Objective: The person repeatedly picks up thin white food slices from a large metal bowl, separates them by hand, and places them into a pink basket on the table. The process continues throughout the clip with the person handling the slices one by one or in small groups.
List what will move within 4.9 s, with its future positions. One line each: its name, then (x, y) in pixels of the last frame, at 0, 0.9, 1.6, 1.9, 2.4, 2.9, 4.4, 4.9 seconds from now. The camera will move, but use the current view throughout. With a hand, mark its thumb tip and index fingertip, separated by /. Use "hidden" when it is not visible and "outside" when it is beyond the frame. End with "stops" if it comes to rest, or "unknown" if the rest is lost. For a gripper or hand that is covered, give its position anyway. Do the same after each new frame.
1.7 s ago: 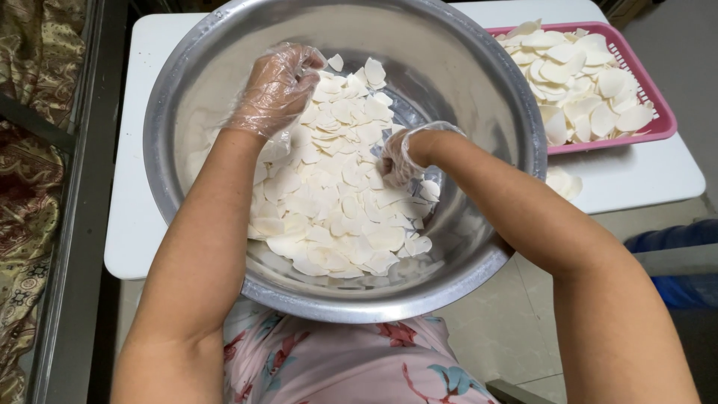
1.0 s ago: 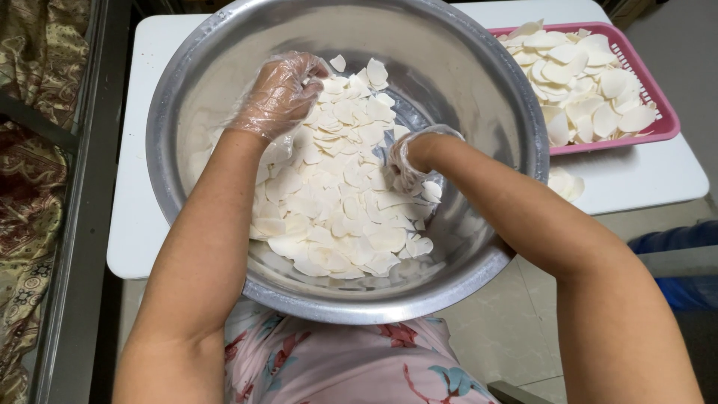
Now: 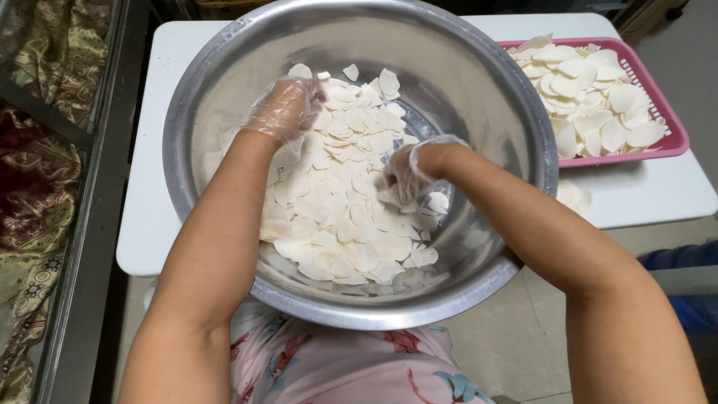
bunch of thin white slices: (389, 189) (389, 116) (389, 111) (389, 111) (388, 113) (375, 118) (588, 53) hidden
left hand: (311, 106)/(323, 107) (313, 145)/(308, 139) (319, 122)/(313, 126) (319, 140)/(316, 138) (317, 117)/(326, 112) (367, 112)/(368, 101) (150, 71)/(162, 72) (154, 93)/(150, 76)
right hand: (406, 199)/(402, 194) (390, 130)/(381, 106) (387, 124)/(383, 98) (388, 124)/(384, 97) (389, 124)/(382, 101) (383, 100)/(368, 110) (597, 50)/(605, 26) (630, 133)/(653, 117)

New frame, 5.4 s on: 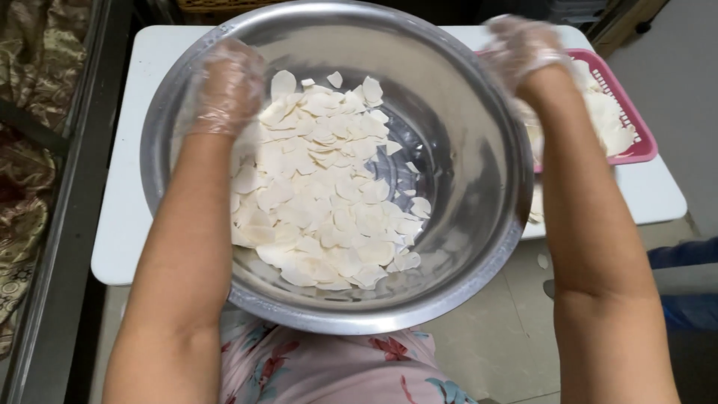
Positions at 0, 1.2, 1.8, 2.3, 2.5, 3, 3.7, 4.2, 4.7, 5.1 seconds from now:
bunch of thin white slices: hidden hidden (335, 107) (338, 100) (345, 101) (373, 107) (362, 115) (356, 117) (352, 107) (356, 114)
left hand: (239, 72)/(251, 61) (277, 122)/(288, 109) (294, 93)/(304, 95) (316, 89)/(329, 81) (330, 95)/(337, 80) (346, 87)/(352, 76) (342, 102)/(350, 99) (144, 46)/(171, 42) (226, 45)/(240, 49) (354, 110)/(337, 79)
right hand: (492, 54)/(488, 35) (329, 144)/(320, 121) (339, 113)/(334, 97) (356, 89)/(333, 86) (363, 81)/(341, 87) (387, 73)/(358, 70) (387, 75)/(333, 70) (354, 108)/(332, 81) (365, 101)/(337, 74) (360, 103)/(330, 75)

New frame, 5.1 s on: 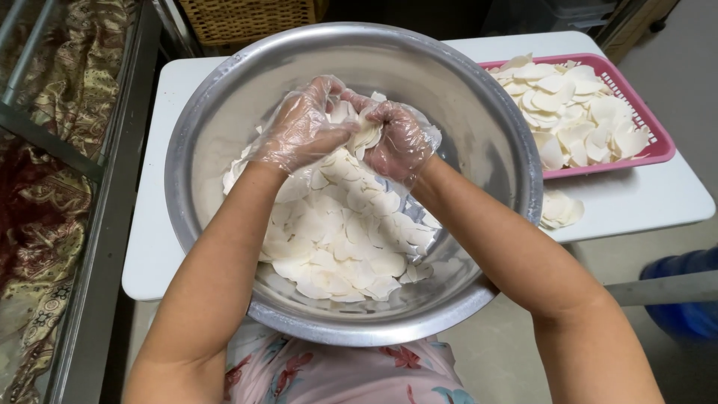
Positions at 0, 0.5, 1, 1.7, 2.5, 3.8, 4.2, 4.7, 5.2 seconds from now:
bunch of thin white slices: (361, 128) (361, 126) (360, 128) (360, 131) (363, 126) (372, 120) (366, 120) (375, 124) (369, 125)
left hand: (359, 125)/(342, 96) (329, 133)/(339, 106) (329, 112)/(335, 102) (343, 107)/(348, 108) (282, 76)/(298, 77) (348, 113)/(354, 107) (339, 95)/(349, 74) (369, 137)/(366, 131) (348, 105)/(358, 101)
right hand: (365, 117)/(336, 93) (373, 115)/(339, 97) (369, 120)/(332, 99) (365, 115)/(334, 104) (374, 111)/(338, 91) (385, 99)/(363, 93) (383, 96)/(343, 87) (385, 90)/(341, 86) (374, 93)/(341, 90)

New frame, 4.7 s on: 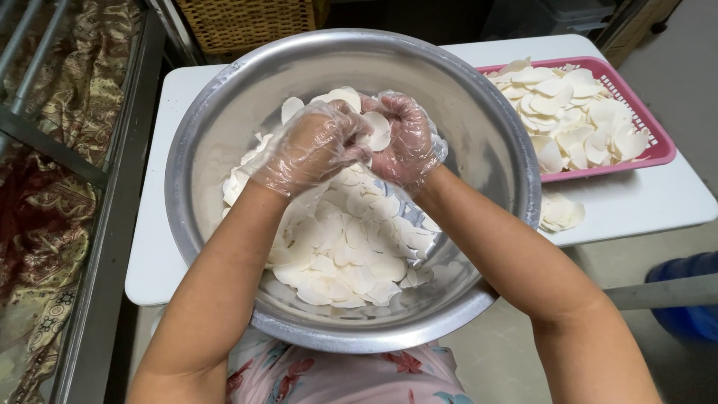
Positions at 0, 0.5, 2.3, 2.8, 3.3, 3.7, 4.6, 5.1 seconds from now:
pink plastic basket: (574, 118) (574, 118) (574, 118) (574, 118) (570, 117) (567, 122) (561, 115) (559, 116)
bunch of thin white slices: (374, 131) (367, 132) (623, 127) hidden hidden hidden hidden hidden
left hand: (367, 144)/(364, 138) (346, 112)/(356, 109) unknown
right hand: (383, 97)/(339, 94) (371, 101)/(339, 98) (673, 102)/(667, 106) (630, 161)/(640, 131) (562, 174)/(567, 172) (561, 188)/(569, 178) (527, 150)/(533, 147) (592, 192)/(604, 186)

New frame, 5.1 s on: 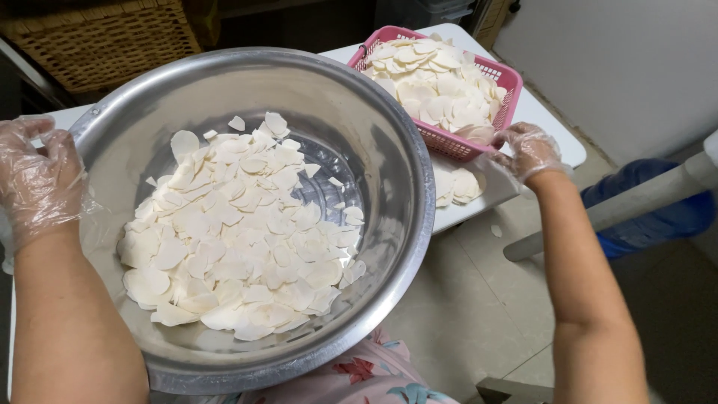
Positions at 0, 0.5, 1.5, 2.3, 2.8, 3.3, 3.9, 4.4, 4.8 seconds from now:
pink plastic basket: (435, 92) (435, 90) (401, 79) (394, 78) stops
stuck-together white slices: hidden hidden hidden hidden hidden hidden (219, 153) (208, 118) (202, 119)
left hand: (50, 135)/(46, 126) (54, 142)/(54, 124) (89, 197)/(66, 151) (198, 199)/(201, 200) (200, 189)/(204, 195) (214, 198)/(214, 196) (208, 153)/(213, 148) (180, 125)/(190, 110) (178, 123)/(178, 105)
right hand: (483, 152)/(492, 143) (475, 152)/(473, 143) (430, 109)/(409, 97) (288, 197)/(283, 188) (239, 193)/(229, 177) (231, 180)/(234, 174) (234, 174)/(223, 148) (229, 142)/(211, 103) (220, 138)/(207, 106)

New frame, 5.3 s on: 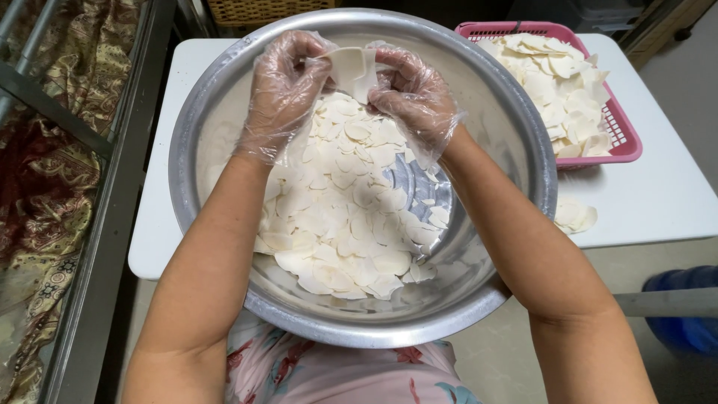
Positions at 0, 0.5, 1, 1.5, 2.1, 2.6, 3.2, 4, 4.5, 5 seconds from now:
stuck-together white slices: (351, 70) (359, 78) (364, 87) (589, 109) hidden hidden hidden hidden hidden hidden
small stack of white slices: hidden hidden hidden hidden hidden hidden (359, 97) (379, 97) (372, 101) (363, 94)
left hand: (325, 63)/(324, 57) (328, 70)/(334, 52) (341, 90)/(347, 66) (329, 77)/(334, 57) (322, 83)/(331, 69) (322, 95)/(333, 82) (333, 97)/(343, 90) (367, 118)/(370, 107) (338, 108)/(368, 100) (341, 91)/(342, 94)
right hand: (370, 99)/(369, 55) (373, 82)/(378, 86) (372, 101)/(367, 97) (587, 114)/(595, 104) (442, 85)/(434, 101) (364, 143)/(366, 145) (372, 100)/(368, 87) (372, 109)/(380, 84) (369, 111)/(378, 85) (373, 119)/(379, 95)

